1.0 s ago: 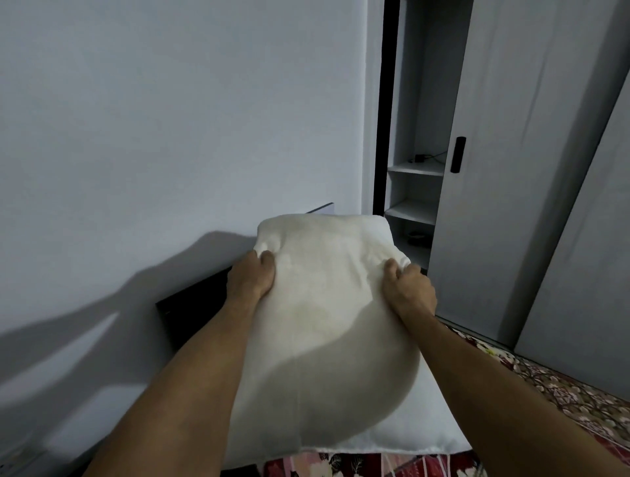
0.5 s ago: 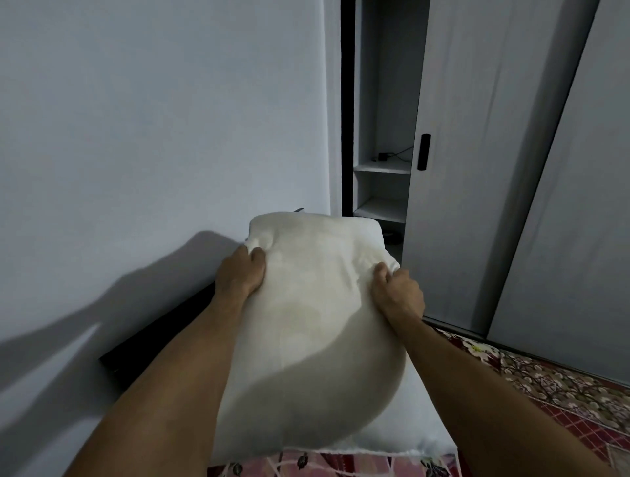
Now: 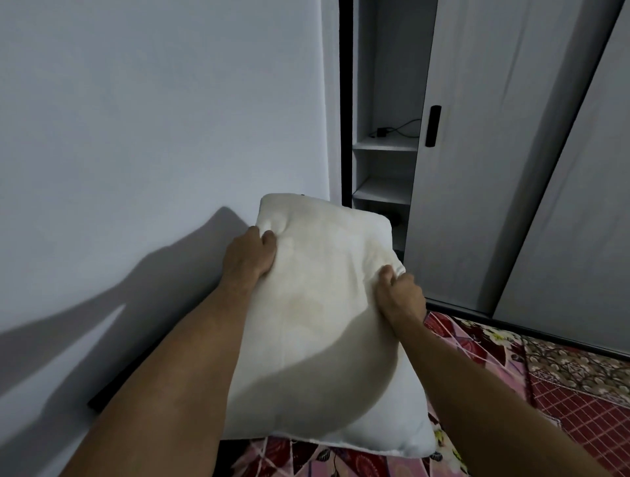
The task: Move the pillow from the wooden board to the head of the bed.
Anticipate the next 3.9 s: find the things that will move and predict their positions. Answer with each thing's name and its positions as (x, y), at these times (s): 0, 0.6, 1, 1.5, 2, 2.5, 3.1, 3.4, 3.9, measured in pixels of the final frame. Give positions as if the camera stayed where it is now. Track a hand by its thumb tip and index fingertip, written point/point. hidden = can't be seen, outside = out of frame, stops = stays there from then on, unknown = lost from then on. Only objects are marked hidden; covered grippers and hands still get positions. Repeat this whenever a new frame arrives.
white pillow: (321, 325) (311, 318) (298, 314) (292, 312) (290, 323) (282, 336) (283, 344) (283, 344) (285, 336)
left hand: (267, 230)/(257, 238) (271, 234)/(261, 243) (276, 239)/(265, 243) (278, 253)/(267, 255) (279, 282)/(270, 272) (279, 294)/(271, 285) (275, 304)/(268, 295) (276, 301)/(269, 292) (280, 289)/(270, 283)
right hand: (392, 267)/(399, 283) (365, 279)/(369, 295) (352, 289)/(355, 306) (339, 299)/(344, 311) (328, 329)/(335, 338) (317, 348)/(320, 360) (313, 354)/(316, 367) (313, 351)/(318, 361) (308, 329)/(311, 335)

